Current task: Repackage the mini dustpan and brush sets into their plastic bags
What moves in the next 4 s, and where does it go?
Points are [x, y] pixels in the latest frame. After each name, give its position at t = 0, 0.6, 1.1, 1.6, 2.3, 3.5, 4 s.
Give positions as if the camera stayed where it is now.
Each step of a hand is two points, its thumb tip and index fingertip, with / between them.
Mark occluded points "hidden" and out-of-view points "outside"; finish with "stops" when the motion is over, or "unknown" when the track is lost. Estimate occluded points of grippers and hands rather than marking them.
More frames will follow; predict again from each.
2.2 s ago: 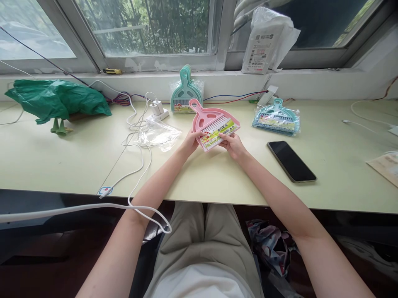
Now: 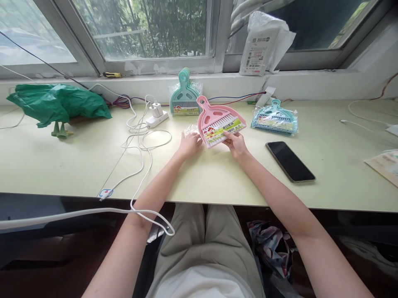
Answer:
pink dustpan and brush set: [219, 123] [221, 123] [224, 121] [219, 126] [216, 130] [210, 137] [212, 136]
clear plastic bag: [193, 132] [191, 133] [193, 131] [188, 131] [182, 129] [180, 125] [178, 125]
left hand: [202, 140]/[202, 139] [201, 142]/[199, 137] [199, 143]/[205, 144] [191, 140]/[195, 143] [187, 139]/[191, 141] [179, 133]/[187, 123] [180, 125]/[190, 119]
right hand: [223, 131]/[225, 130] [225, 131]/[227, 130] [228, 130]/[231, 128] [225, 132]/[226, 130] [221, 135]/[222, 132] [218, 139]/[218, 136] [220, 139]/[220, 134]

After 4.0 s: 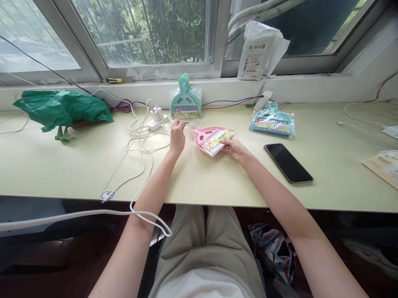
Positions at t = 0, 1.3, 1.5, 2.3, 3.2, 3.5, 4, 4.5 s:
pink dustpan and brush set: [211, 139] [209, 142] [209, 142] [212, 138] [217, 124] stops
clear plastic bag: [178, 128] [181, 131] [183, 128] [190, 122] [204, 96] [204, 97] [208, 107] [212, 112]
left hand: [181, 128]/[190, 123] [189, 137]/[189, 133] [191, 139]/[188, 128] [196, 135]/[202, 130] [182, 119]/[166, 109] [191, 120]/[194, 115] [204, 130]/[207, 130] [210, 137]/[213, 133]
right hand: [220, 142]/[220, 137] [217, 144]/[217, 139] [218, 144]/[217, 139] [217, 141]/[217, 138] [222, 133]/[222, 130] stops

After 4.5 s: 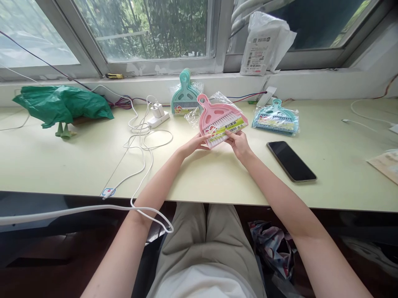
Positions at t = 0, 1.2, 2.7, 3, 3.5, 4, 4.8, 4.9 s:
clear plastic bag: [213, 108] [218, 113] [220, 116] [220, 117] [221, 119] stops
right hand: [224, 130]/[227, 129] [225, 129]/[227, 128] [225, 130]/[227, 127] [225, 131]/[227, 127] [226, 130]/[227, 127] [227, 129]/[228, 126] [235, 121]/[227, 127] [235, 121]/[227, 127]

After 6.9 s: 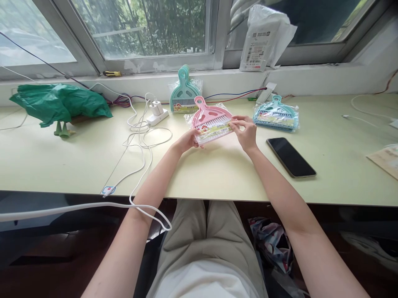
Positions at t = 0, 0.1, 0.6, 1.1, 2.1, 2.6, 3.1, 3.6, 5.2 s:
pink dustpan and brush set: [212, 122] [212, 121] [215, 121] [216, 120] [217, 118] [216, 117] [215, 119] [214, 123] [287, 114]
clear plastic bag: [211, 125] [212, 124] [215, 125] [216, 123] [217, 122] [216, 120] [215, 122] [214, 126] [285, 117]
left hand: [201, 133]/[206, 132] [201, 134]/[207, 133] [203, 137]/[207, 133] [205, 125]/[203, 119] [209, 133]/[204, 133] [207, 132]/[195, 114] [209, 133]/[207, 130] [208, 134]/[206, 129] [209, 133]/[213, 137]
right hand: [231, 123]/[228, 123] [231, 123]/[229, 122] [230, 125]/[230, 119] [231, 127]/[232, 124] [232, 126]/[232, 124] [230, 125]/[232, 125] [230, 128]/[233, 126] [224, 130]/[231, 128] [296, 126]/[296, 124]

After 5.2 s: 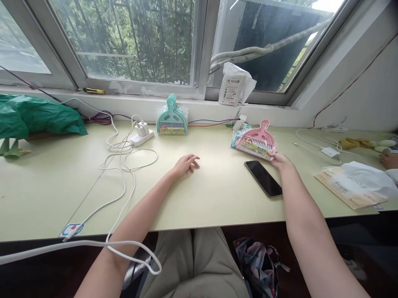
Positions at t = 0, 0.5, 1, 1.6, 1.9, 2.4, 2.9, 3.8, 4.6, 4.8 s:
pink dustpan and brush set: [258, 142] [253, 139] [248, 136] [244, 135] [242, 136] [237, 137] [203, 149] [200, 148] [203, 152] [203, 151]
clear plastic bag: [257, 144] [253, 141] [248, 138] [245, 136] [242, 137] [238, 139] [202, 152] [200, 152] [203, 155] [203, 155]
stack of bagged blue and teal dustpan sets: [241, 137] [241, 137] [241, 137] [238, 139] [237, 139] [236, 140] [206, 145] [205, 137] stops
left hand: [196, 156]/[199, 160] [197, 160]/[200, 162] [196, 162]/[200, 162] [196, 162]/[200, 163] [196, 162]/[200, 163] [196, 162]/[200, 163] [201, 164]/[192, 144] [194, 162]/[186, 140] [198, 159]/[185, 141] [197, 157]/[190, 146]

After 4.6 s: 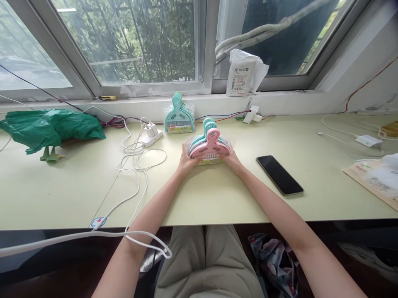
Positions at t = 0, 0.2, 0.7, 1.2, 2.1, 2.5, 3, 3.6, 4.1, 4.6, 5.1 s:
pink dustpan and brush set: [210, 149] [210, 149] [211, 149] [215, 141] hidden hidden [221, 116] [220, 114] [221, 114] [220, 115] [216, 113]
clear plastic bag: [210, 152] [210, 152] [211, 152] [215, 145] hidden hidden [221, 118] [220, 117] [221, 117] [221, 118] [217, 115]
stack of bagged blue and teal dustpan sets: [208, 139] [208, 139] [208, 140] [210, 134] hidden hidden [220, 111] [219, 111] [220, 111] [220, 111] [216, 108]
left hand: [205, 156]/[192, 139] [204, 154]/[197, 143] [204, 154]/[197, 143] [201, 151]/[191, 138] [197, 149]/[199, 148] [199, 151]/[201, 153] stops

